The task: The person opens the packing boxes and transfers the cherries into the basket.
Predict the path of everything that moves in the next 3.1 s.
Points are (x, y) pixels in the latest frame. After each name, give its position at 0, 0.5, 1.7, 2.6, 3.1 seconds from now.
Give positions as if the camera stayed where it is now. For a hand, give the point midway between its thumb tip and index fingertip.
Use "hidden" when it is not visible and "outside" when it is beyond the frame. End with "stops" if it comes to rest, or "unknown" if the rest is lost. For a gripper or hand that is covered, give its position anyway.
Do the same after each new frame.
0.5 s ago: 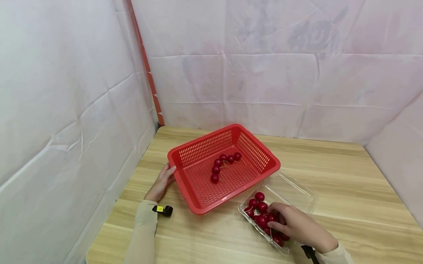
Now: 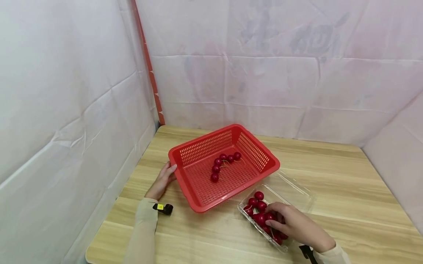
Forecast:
red cherry: (269, 217) (267, 216) (265, 215) (269, 213) (268, 190)
right hand: (272, 222) (270, 221) (268, 218) (273, 217) (272, 197)

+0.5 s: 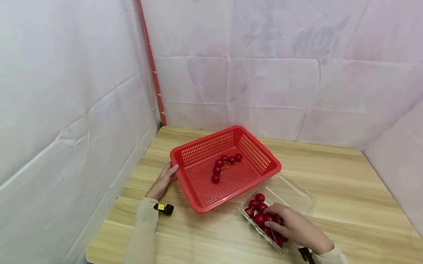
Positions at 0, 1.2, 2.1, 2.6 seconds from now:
red cherry: (268, 218) (266, 216) (270, 215) (269, 192)
right hand: (271, 223) (269, 220) (274, 219) (273, 199)

